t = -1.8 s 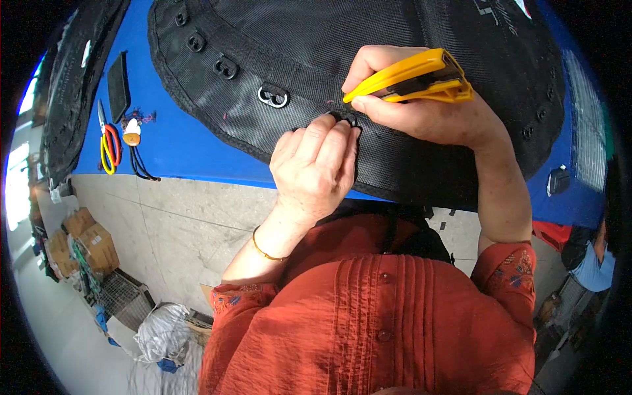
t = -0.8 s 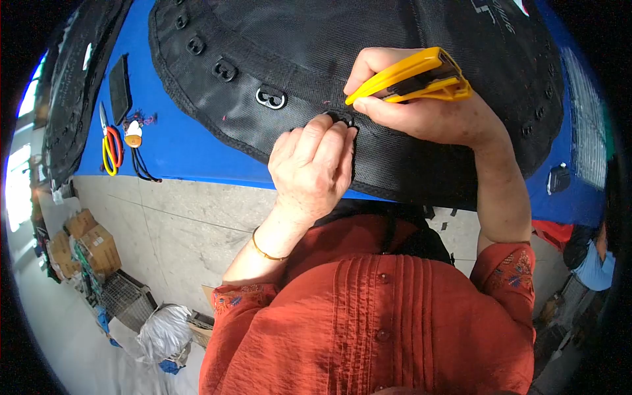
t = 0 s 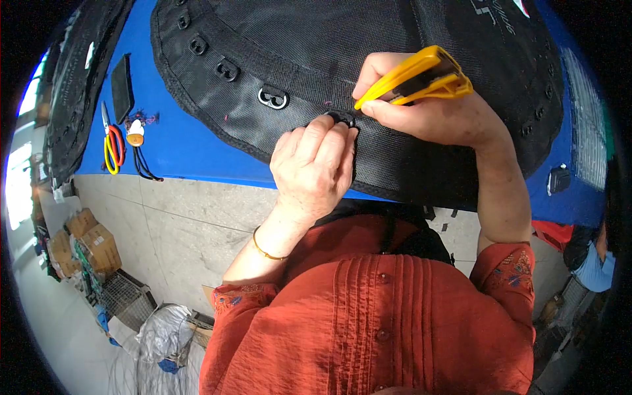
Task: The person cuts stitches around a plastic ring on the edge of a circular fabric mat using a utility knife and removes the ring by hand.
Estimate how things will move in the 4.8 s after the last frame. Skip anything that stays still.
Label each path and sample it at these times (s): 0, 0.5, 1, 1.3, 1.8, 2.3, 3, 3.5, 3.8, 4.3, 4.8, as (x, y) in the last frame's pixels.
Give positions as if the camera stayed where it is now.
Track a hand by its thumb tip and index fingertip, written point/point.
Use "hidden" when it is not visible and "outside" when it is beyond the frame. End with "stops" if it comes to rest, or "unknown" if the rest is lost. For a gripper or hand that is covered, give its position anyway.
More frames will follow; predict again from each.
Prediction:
yellow utility knife: (417, 78) (420, 82) (420, 82) (420, 74) (422, 64) (415, 71) (414, 70) (409, 67) (410, 60) (411, 63) (416, 55)
left hand: (351, 134)/(346, 128) (354, 135)/(333, 119) (348, 131)/(332, 119) (348, 130)/(333, 122) stops
right hand: (369, 105)/(368, 95) (372, 116)/(370, 99) (376, 110)/(364, 92) (377, 100)/(362, 78) (388, 99)/(375, 63) (395, 110)/(373, 79) (378, 108)/(374, 86) (372, 105)/(372, 88) (370, 91)/(366, 76) (375, 101)/(369, 83) (372, 78)/(370, 59)

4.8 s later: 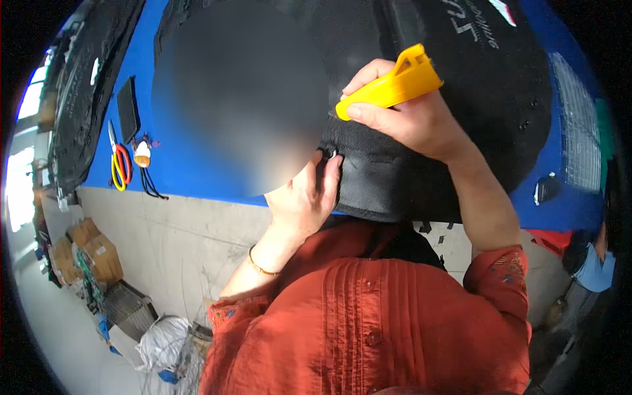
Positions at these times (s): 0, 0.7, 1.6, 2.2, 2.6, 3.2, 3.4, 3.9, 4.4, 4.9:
yellow utility knife: (393, 87) (382, 128) (335, 80) (342, 87) (353, 101) (439, 87) (407, 89) (400, 90) (405, 86) (391, 92)
left hand: (335, 161)/(319, 155) (379, 174)/(371, 133) (357, 139)/(340, 106) (362, 147)/(348, 113) (366, 163)/(355, 131) (320, 180)/(320, 170) (322, 175)/(323, 164) (335, 166)/(331, 152) stops
right hand: (353, 112)/(350, 94) (370, 106)/(358, 81) (351, 107)/(343, 107) (361, 97)/(352, 103) (360, 138)/(337, 105) (398, 87)/(398, 79) (369, 105)/(368, 97) (355, 119)/(358, 112) (354, 120)/(356, 115) (345, 131)/(349, 125)

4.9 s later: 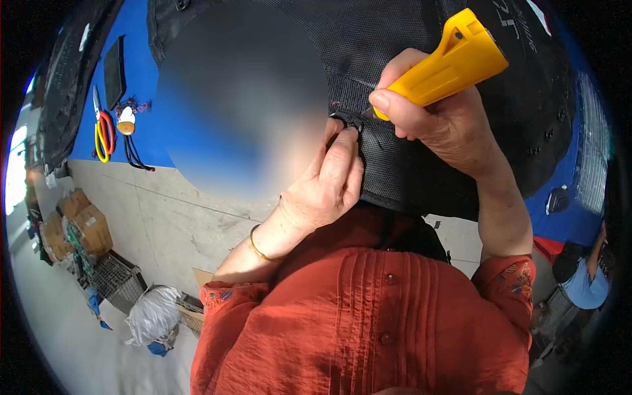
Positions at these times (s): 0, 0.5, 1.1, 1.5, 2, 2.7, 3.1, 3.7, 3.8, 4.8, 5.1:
yellow utility knife: (441, 69) (441, 73) (452, 71) (441, 70) (440, 71) (442, 73) (452, 82) (444, 69) (442, 70) (439, 72) (436, 73)

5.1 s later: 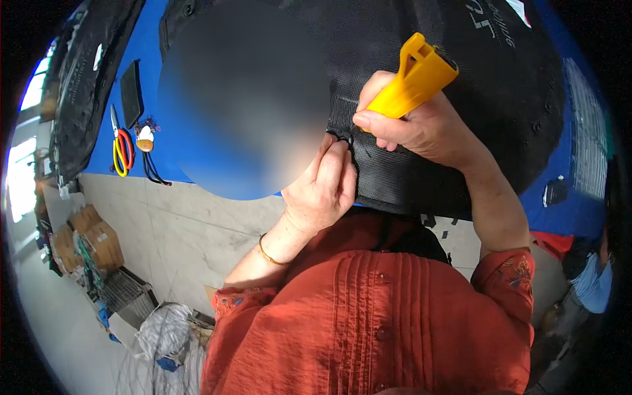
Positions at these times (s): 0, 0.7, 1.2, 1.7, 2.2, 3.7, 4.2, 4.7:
yellow utility knife: (410, 85) (407, 83) (433, 66) (408, 80) (406, 84) (409, 87) (408, 86) (411, 82)
right hand: (357, 124)/(364, 120) (353, 117)/(359, 116) (371, 88)/(374, 90) (357, 120)/(362, 118) (356, 124)/(362, 120) (355, 128)/(360, 121) (354, 127)/(359, 120) (357, 120)/(362, 115)

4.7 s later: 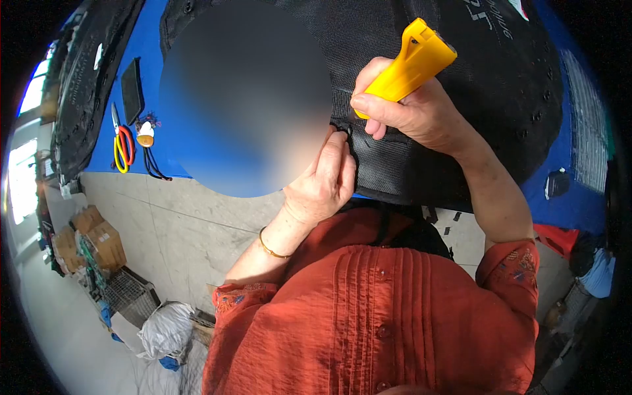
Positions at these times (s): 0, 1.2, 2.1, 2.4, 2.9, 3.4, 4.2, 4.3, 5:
yellow utility knife: (407, 69) (401, 81) (416, 65) (408, 65) (402, 74) (402, 75) (398, 73) (398, 75) (405, 56)
right hand: (354, 108)/(358, 103) (347, 119)/(351, 114) (356, 90)/(358, 87) (355, 98)/(359, 94) (348, 112)/(354, 108) (349, 114)/(351, 108) (344, 112)/(350, 107) (344, 111)/(349, 107) (351, 85)/(355, 84)

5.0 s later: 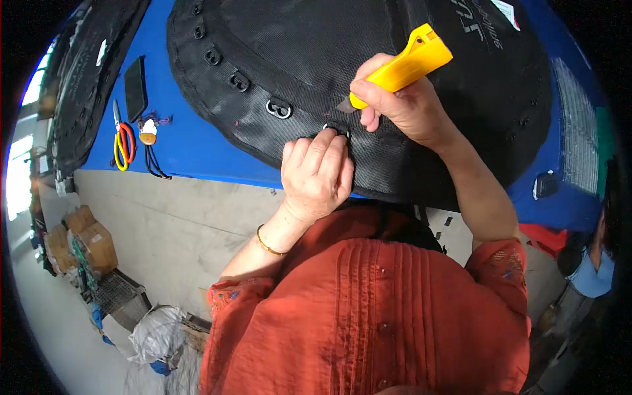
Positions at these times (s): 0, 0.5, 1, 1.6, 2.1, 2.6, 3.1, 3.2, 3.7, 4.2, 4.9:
yellow utility knife: (403, 67) (395, 76) (400, 85) (399, 85) (393, 81) (376, 58) (377, 59) (388, 64) (400, 82) (390, 92) (389, 96)
right hand: (353, 92)/(357, 91) (351, 106)/(356, 104) (355, 114)/(357, 110) (353, 114)/(356, 106) (352, 114)/(351, 107) (337, 99)/(345, 98) (333, 98)/(332, 90) (341, 96)/(333, 81) (353, 95)/(352, 77) (362, 110)/(345, 99) (361, 112)/(348, 104)

